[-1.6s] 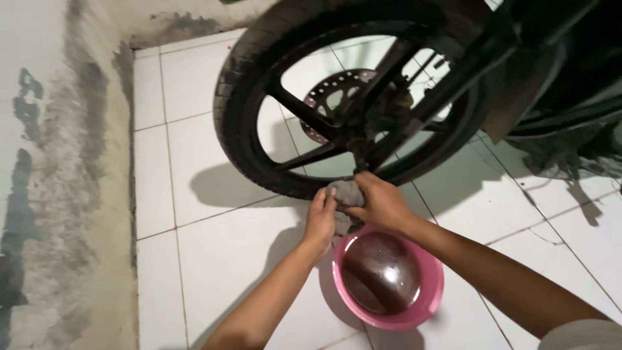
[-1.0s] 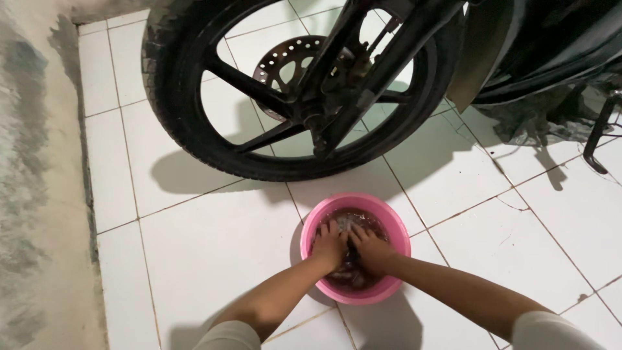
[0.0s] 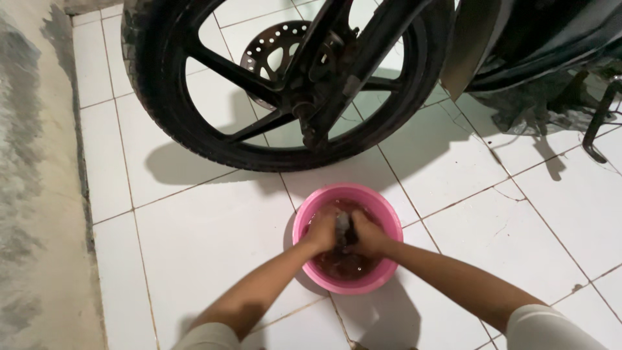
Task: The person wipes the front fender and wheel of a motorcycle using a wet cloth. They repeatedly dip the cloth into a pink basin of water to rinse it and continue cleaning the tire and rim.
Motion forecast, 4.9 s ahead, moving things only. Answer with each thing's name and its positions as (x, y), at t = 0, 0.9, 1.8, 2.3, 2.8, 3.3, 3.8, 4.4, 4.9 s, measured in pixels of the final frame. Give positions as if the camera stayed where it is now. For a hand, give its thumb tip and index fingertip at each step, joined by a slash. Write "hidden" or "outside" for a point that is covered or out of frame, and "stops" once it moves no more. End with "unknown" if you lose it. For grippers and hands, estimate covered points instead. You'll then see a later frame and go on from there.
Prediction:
grey cloth: (343, 229) (346, 232) (342, 223) (372, 215) (376, 212) (370, 215) (362, 212) (375, 221) (378, 214)
left hand: (334, 226)/(338, 215) (333, 218)/(336, 225) (314, 212)/(344, 207) (372, 210)/(373, 201) (392, 230)/(386, 226) (381, 231)/(378, 231) (377, 228)/(368, 208) (385, 232)/(388, 227) (391, 224)/(387, 224)
right hand: (349, 249)/(348, 220) (359, 236)/(337, 213) (332, 214)/(335, 202) (360, 202)/(359, 199) (361, 187)/(365, 203) (357, 187)/(361, 212) (353, 200)/(359, 202) (366, 217)/(347, 201) (369, 167)/(377, 198)

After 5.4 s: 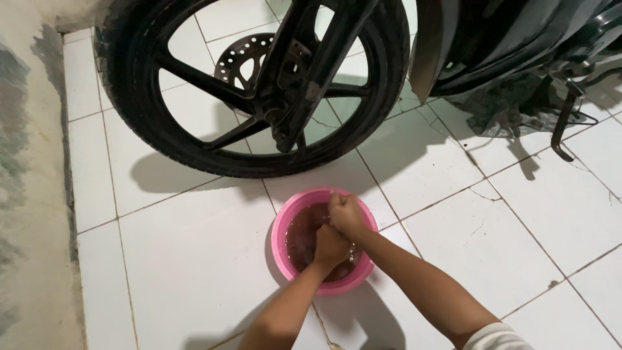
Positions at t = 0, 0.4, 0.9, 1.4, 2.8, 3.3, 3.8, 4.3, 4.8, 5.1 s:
grey cloth: (340, 224) (342, 223) (351, 190) (397, 42) (376, 23) (346, 138) (306, 173) (291, 140) (299, 33) outside
left hand: (357, 233)/(352, 230) (358, 233)/(352, 230) (360, 222)/(334, 183) (325, 115)/(300, 79) (314, 114)/(301, 87) (314, 117)/(301, 91) (311, 116)/(297, 90) (171, 70)/(97, 37) (165, 79)/(104, 34) (160, 80)/(103, 35)
right hand: (332, 190)/(332, 214) (338, 192)/(337, 214) (343, 205)/(338, 191) (405, 71)/(397, 52) (371, 39)/(362, 30) (350, 150)/(347, 144) (306, 172)/(300, 168) (301, 124)/(314, 112) outside outside

